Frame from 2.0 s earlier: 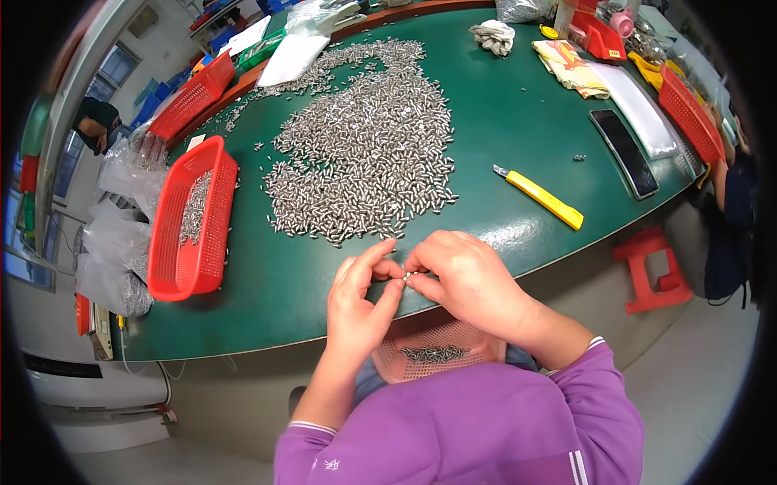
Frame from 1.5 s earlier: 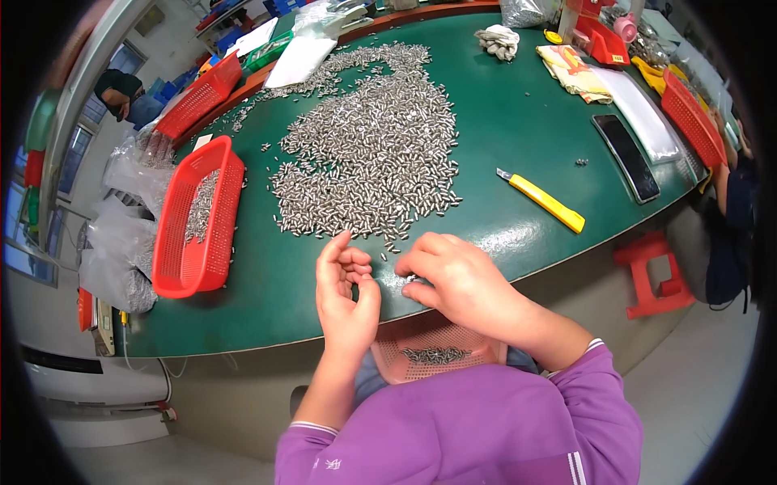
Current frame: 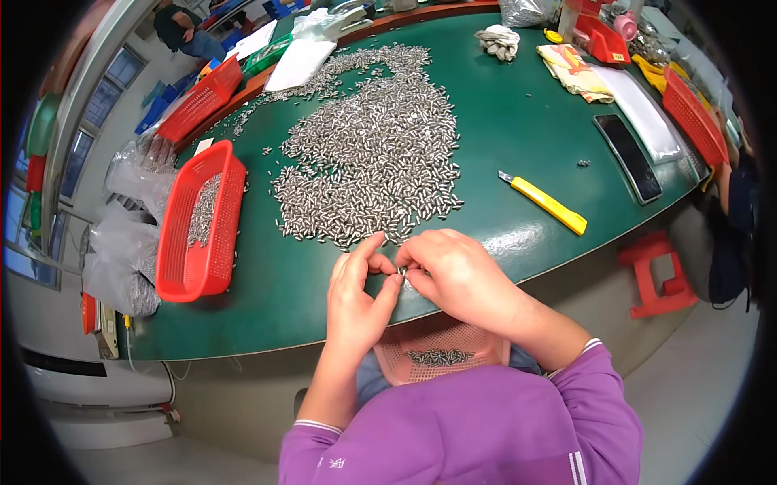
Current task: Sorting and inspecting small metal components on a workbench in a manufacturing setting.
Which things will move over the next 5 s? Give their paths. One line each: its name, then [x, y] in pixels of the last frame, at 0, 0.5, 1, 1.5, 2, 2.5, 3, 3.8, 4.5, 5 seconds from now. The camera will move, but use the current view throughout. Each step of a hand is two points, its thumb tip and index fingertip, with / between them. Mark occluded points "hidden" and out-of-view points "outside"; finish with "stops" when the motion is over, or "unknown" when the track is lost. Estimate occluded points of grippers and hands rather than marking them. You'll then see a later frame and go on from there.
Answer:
small bunch of metal pins: hidden hidden hidden hidden [395, 244] [401, 268] [399, 271] [398, 275] [402, 280] [404, 281]
left hand: [391, 277]/[380, 234] [393, 275]/[381, 235] [394, 277]/[381, 237] [370, 277]/[353, 223] [383, 255]/[373, 213] [390, 271]/[388, 229] [392, 277]/[390, 235] [386, 274]/[371, 220] [395, 285]/[375, 239] [394, 289]/[378, 240]
right hand: [412, 273]/[407, 261] [411, 272]/[419, 263] [408, 274]/[413, 266] [402, 287]/[401, 271] [413, 252]/[411, 244] [415, 273]/[421, 265] [415, 272]/[417, 264] [411, 275]/[406, 266] [411, 280]/[413, 271] [418, 279]/[414, 270]

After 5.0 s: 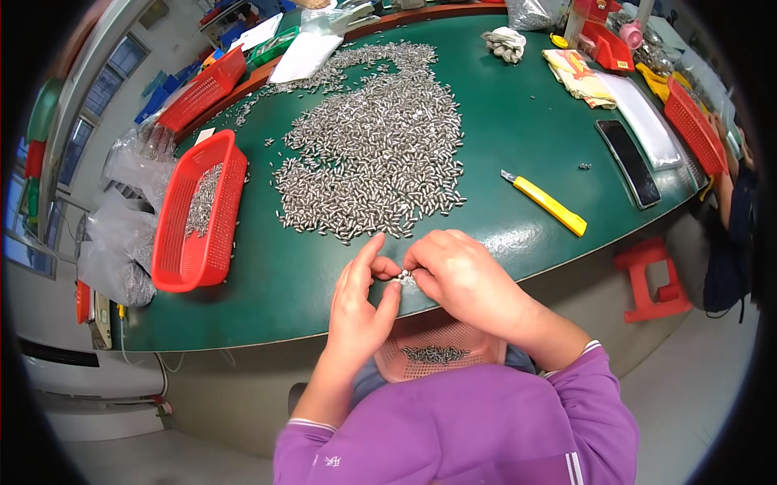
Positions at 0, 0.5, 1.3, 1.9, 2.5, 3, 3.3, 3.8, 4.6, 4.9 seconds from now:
yellow utility knife: [546, 202] [546, 202] [546, 202] [546, 202] [497, 311] [465, 309] [464, 308] [501, 258] [537, 192] [537, 192]
small metal pin: hidden hidden hidden [398, 278] [420, 273] [418, 275] [419, 277] [413, 274] [419, 322] hidden
left hand: [393, 284]/[379, 234] [393, 283]/[378, 233] [399, 285]/[390, 240] [398, 287]/[392, 260] [416, 280]/[412, 273] [410, 282]/[405, 277] [412, 283]/[406, 279] [406, 277]/[401, 274] [407, 323]/[407, 317] [366, 271]/[354, 244]
right hand: [418, 275]/[415, 265] [422, 273]/[422, 266] [424, 279]/[423, 271] [502, 231]/[506, 207] [491, 323]/[485, 282] [468, 337]/[451, 287] [463, 338]/[451, 287] [504, 281]/[501, 231] [524, 207]/[523, 181] [432, 242]/[422, 210]

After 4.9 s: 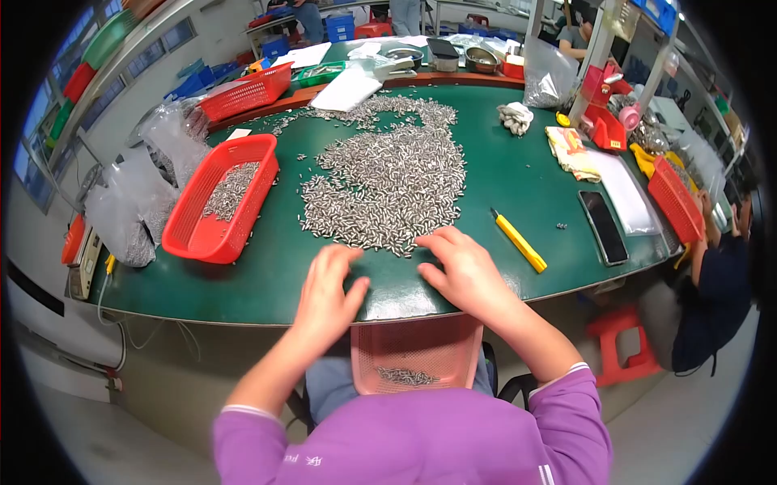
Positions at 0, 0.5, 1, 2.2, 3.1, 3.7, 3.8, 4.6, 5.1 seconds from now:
small bunch of metal pins: hidden [398, 249] [399, 255] [403, 260] [403, 261] [407, 273] [409, 272] [407, 282] [406, 282]
left hand: [364, 283]/[360, 257] [390, 262]/[390, 236] [391, 275]/[387, 231] [396, 272]/[383, 224] [393, 272]/[386, 225] [401, 286]/[397, 233] [400, 287]/[398, 233] [395, 291]/[399, 243] [398, 291]/[388, 237]
right hand: [425, 268]/[421, 240] [409, 264]/[403, 243] [412, 255]/[406, 244] [405, 249]/[402, 243] [478, 204]/[475, 197] [420, 281]/[417, 269] [421, 281]/[417, 268] [417, 289]/[422, 279] [414, 289]/[419, 281]

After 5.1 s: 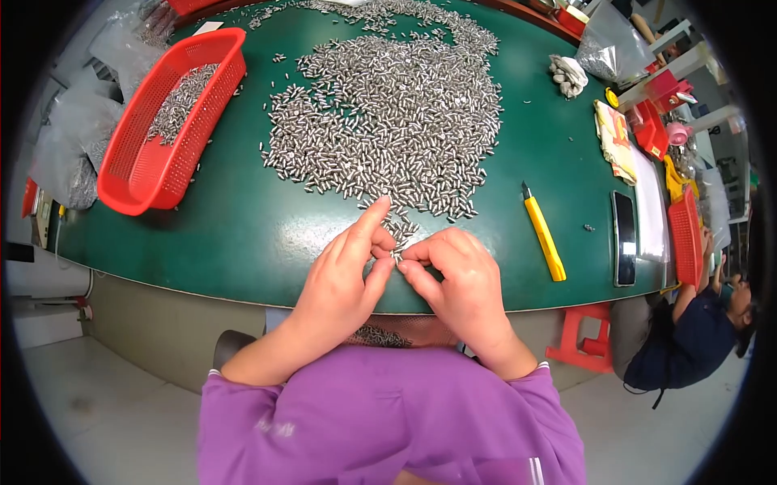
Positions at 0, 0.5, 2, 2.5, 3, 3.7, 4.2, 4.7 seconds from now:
small bunch of metal pins: [397, 256] [397, 266] [399, 259] [397, 259] [398, 262] [393, 264] [396, 269] [394, 271]
left hand: [384, 263]/[386, 196] [384, 272]/[398, 211] [382, 266]/[400, 205] [380, 266]/[393, 205] [379, 269]/[387, 209] [377, 274]/[387, 215] [379, 275]/[389, 222] [377, 281]/[389, 222]

